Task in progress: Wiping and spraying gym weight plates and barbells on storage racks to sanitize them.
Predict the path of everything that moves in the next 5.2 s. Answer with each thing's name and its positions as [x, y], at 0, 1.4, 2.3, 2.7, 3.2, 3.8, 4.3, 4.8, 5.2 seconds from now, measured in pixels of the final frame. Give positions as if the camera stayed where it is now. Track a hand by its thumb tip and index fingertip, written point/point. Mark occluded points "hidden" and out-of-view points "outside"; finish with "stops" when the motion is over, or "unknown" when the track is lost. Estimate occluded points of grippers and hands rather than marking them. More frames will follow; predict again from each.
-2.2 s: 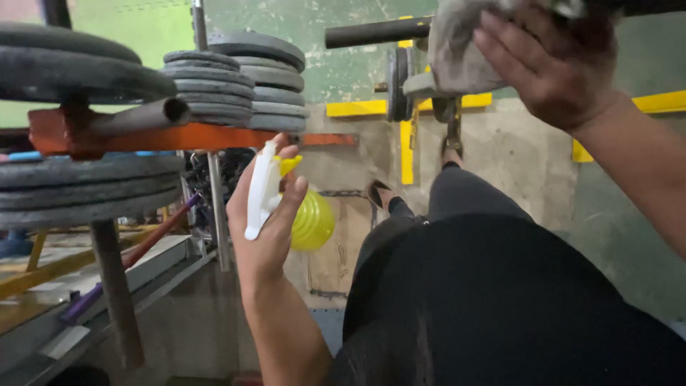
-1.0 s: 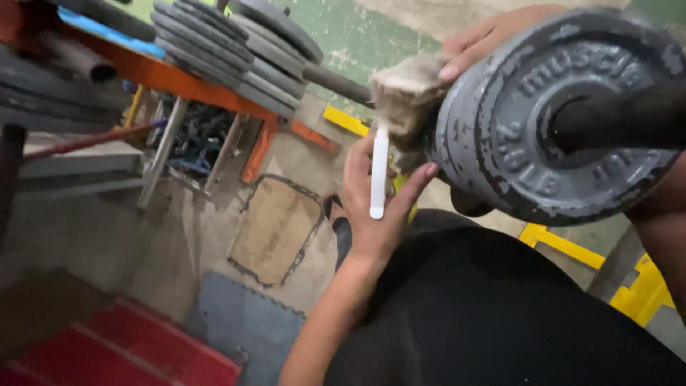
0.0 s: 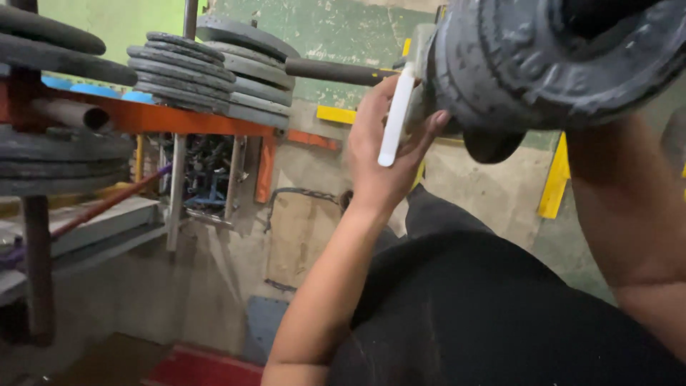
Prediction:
yellow spray bottle with white trigger head: [399, 139] [248, 175] [466, 158] [480, 160] [491, 154] [485, 158] [487, 158] [491, 156] [493, 156]
beige cleaning rag: hidden [378, 77] [461, 13] outside outside [512, 47] [550, 72] [503, 88] [556, 99]
left hand: [445, 118]/[406, 83] [268, 155]/[244, 122] [499, 155]/[484, 132] [499, 143]/[467, 123] [505, 138]/[473, 117] [499, 141]/[463, 123] [504, 140]/[470, 123] [506, 137]/[474, 120] [510, 136]/[478, 120]

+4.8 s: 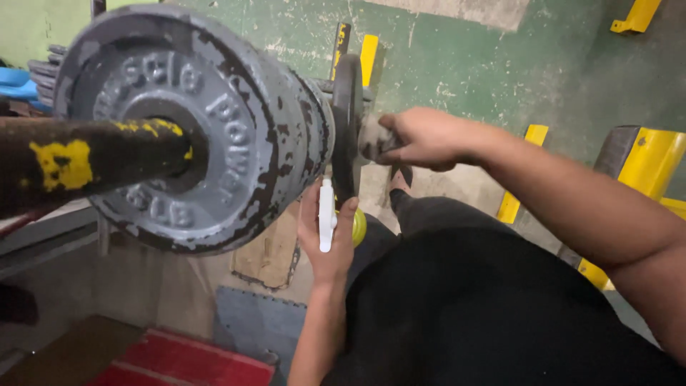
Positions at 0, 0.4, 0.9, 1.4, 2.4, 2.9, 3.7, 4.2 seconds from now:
yellow spray bottle with white trigger head: [338, 221] [338, 222] [336, 223] [335, 223] [328, 222] [318, 219] [220, 242] [209, 246]
beige cleaning rag: [377, 137] [431, 151] [430, 139] [424, 147] [421, 141] [440, 148] [406, 238] [317, 210]
left hand: [355, 202]/[325, 182] [356, 202]/[326, 183] [352, 203]/[322, 182] [350, 201]/[316, 183] [343, 199]/[316, 178] [339, 202]/[311, 180] [243, 237]/[227, 215] [227, 247]/[221, 223]
right hand: [385, 162]/[391, 138] [445, 167]/[444, 143] [411, 149]/[421, 157] [431, 171]/[430, 155] [395, 147]/[394, 132] [432, 174]/[444, 146] [408, 227]/[405, 196] [311, 215]/[312, 207]

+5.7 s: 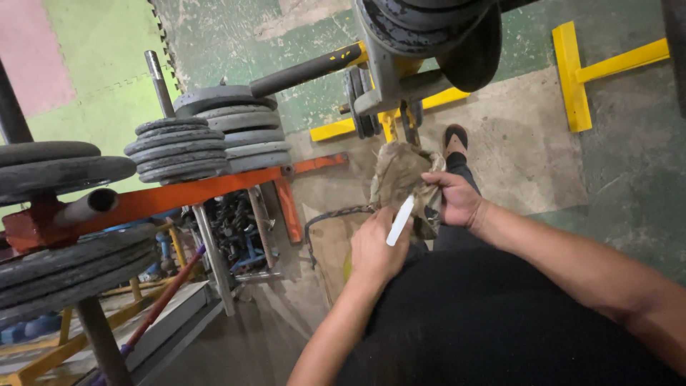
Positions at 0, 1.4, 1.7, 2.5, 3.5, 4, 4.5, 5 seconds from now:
yellow spray bottle with white trigger head: [388, 231] [358, 102] [356, 103] [366, 98] [373, 88] [370, 83] [367, 79] [365, 75]
beige cleaning rag: [405, 182] [431, 110] [422, 100] [445, 94] [456, 96] hidden hidden hidden
left hand: [408, 221]/[394, 219] [406, 88]/[355, 46] [403, 93]/[357, 47] [411, 100]/[366, 49] [418, 91]/[378, 42] [412, 87]/[374, 39] [410, 85]/[369, 39] [408, 80]/[369, 32]
right hand: [425, 175]/[407, 174] [414, 108]/[410, 97] [404, 108]/[396, 97] [411, 104]/[419, 83] [469, 69]/[443, 58] [423, 115]/[408, 103] [426, 107]/[414, 99] [432, 105]/[427, 97]

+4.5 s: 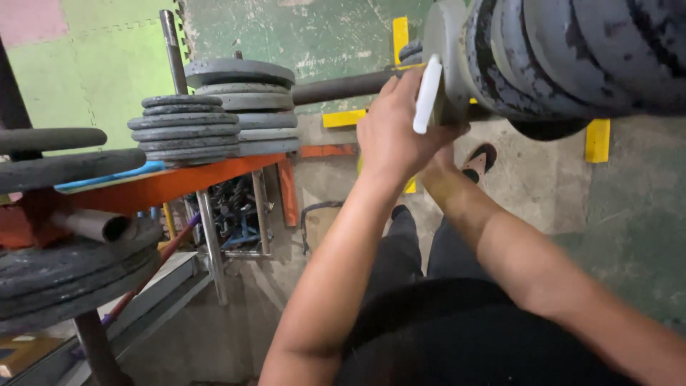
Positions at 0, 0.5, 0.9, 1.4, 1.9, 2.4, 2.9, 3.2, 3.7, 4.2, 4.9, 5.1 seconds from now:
yellow spray bottle with white trigger head: [416, 114] [414, 108] [412, 111] [394, 149] [393, 138] [394, 143] [392, 145] [393, 148] [407, 196] [421, 215] [468, 257] [465, 240]
beige cleaning rag: hidden hidden [475, 151] [455, 144] [488, 160] [487, 142] [442, 151] [434, 159] [427, 165] [438, 164] [448, 198] [455, 203]
left hand: [464, 131]/[429, 69] [463, 126]/[430, 60] [459, 129]/[428, 62] [409, 147]/[398, 117] [413, 137]/[399, 114] [411, 137]/[400, 115] [411, 134]/[398, 117] [413, 135]/[397, 117] [421, 188]/[402, 172] [436, 204]/[415, 188] [492, 249]/[500, 230] [491, 238]/[488, 223]
right hand: [458, 132]/[447, 120] [464, 129]/[461, 119] [482, 168]/[481, 155] [435, 158]/[447, 131] [497, 176]/[504, 152] [500, 132]/[507, 114] [442, 173]/[442, 143] [430, 181]/[428, 152] [432, 167]/[426, 146] [449, 187]/[434, 165] [475, 188]/[454, 187] [484, 200]/[459, 197]

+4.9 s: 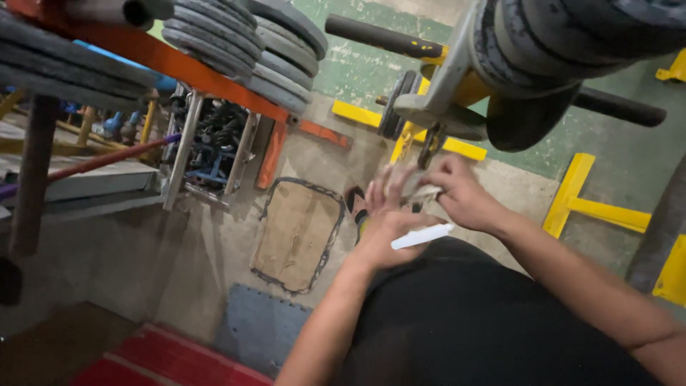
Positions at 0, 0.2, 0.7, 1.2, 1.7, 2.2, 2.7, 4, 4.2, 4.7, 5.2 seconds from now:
yellow spray bottle with white trigger head: [405, 233] [410, 224] [417, 197] [446, 164] [434, 138] [440, 140] [441, 143] [447, 146] [450, 143] [447, 148] [458, 152]
beige cleaning rag: [413, 184] [417, 195] [385, 162] [399, 143] [366, 106] [387, 90] [396, 101] [386, 117] [391, 109] [402, 103] [399, 109]
left hand: [428, 235]/[441, 219] [431, 231]/[435, 218] [432, 192]/[405, 165] [396, 155]/[381, 129] [372, 103]/[359, 90] [396, 116]/[393, 94] [407, 96]/[408, 89] [390, 101]/[402, 108] [395, 103]/[402, 110] [413, 118]/[407, 98] [389, 98]/[404, 99]
right hand: [438, 194]/[422, 185] [441, 207]/[422, 194] [415, 233]/[417, 181] [434, 169]/[440, 154] [422, 142]/[431, 129] [429, 142]/[440, 122] [433, 142]/[442, 126] [436, 146]/[448, 133] [438, 145]/[450, 133] [436, 154]/[447, 130] [445, 160]/[457, 138]

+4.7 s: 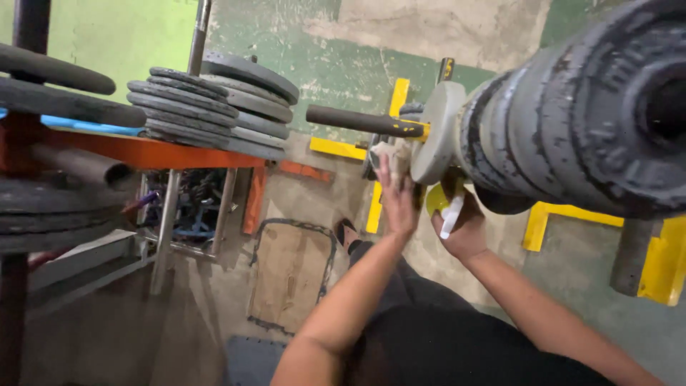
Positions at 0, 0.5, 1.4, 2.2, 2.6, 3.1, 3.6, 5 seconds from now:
yellow spray bottle with white trigger head: [445, 206] [456, 206] [455, 210] [447, 223] [427, 223] [418, 202] [399, 200] [412, 201]
beige cleaning rag: [391, 161] [386, 154] [375, 155] [370, 200] [416, 104] [354, 95] [396, 103] [370, 102]
left hand: [406, 175]/[395, 156] [374, 146]/[388, 143] [375, 163]/[388, 153] [367, 204]/[374, 188] [424, 148]/[429, 105] [357, 125]/[354, 99] [396, 125]/[399, 103] [387, 143]/[410, 104]
right hand: [435, 212]/[442, 188] [444, 214]/[453, 193] [446, 218]/[456, 195] [438, 230]/[442, 209] [416, 239]/[416, 207] [407, 217]/[403, 178] [389, 215]/[389, 179] [391, 210]/[393, 173]

